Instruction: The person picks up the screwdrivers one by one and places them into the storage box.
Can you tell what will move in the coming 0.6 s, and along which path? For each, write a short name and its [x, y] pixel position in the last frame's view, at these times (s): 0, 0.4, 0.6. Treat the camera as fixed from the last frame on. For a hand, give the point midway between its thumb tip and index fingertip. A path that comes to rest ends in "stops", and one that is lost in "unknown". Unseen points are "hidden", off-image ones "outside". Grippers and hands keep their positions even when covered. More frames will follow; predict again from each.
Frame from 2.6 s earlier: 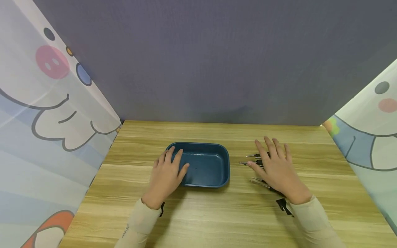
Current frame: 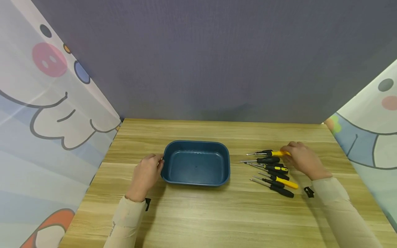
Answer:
yellow-handled screwdriver: [271, 153] [259, 150] [248, 147]
right hand: [286, 156] [274, 154] [265, 152]

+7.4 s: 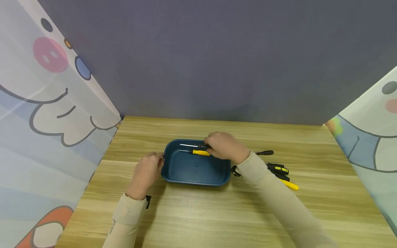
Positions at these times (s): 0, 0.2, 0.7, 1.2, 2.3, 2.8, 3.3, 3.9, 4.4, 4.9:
black-handled screwdriver: [201, 147] [197, 150] [194, 157] stops
large black flathead screwdriver: [278, 188] [278, 188] [278, 188] [278, 188] [278, 188] [278, 188] [273, 186] [274, 187] [273, 188] [258, 170]
right hand: [208, 152] [202, 156] [199, 160] [201, 154] [274, 180] [288, 196] [286, 198] [289, 198] [286, 198] [268, 178]

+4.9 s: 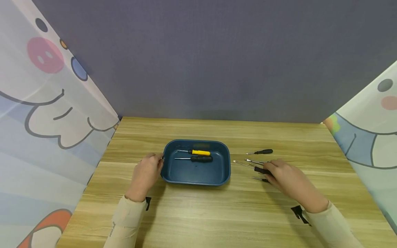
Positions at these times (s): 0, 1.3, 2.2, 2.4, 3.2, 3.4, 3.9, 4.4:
large black flathead screwdriver: [257, 169] [195, 149] [193, 164] stops
right hand: [268, 177] [198, 152] [199, 153] [203, 153] [237, 158] [247, 159] [272, 163] [281, 170]

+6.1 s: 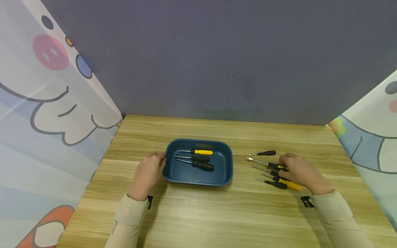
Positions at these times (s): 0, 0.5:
black and yellow screwdriver: [270, 165] [261, 155]
right hand: [283, 172] [274, 164]

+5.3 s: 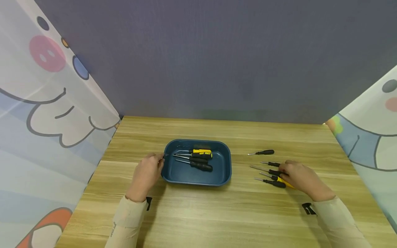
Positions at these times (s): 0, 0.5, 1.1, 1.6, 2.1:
slim black-handled screwdriver: [271, 172] [271, 171] [270, 170] [263, 164] [234, 152]
right hand: [284, 179] [282, 177] [281, 175] [274, 169] [249, 158]

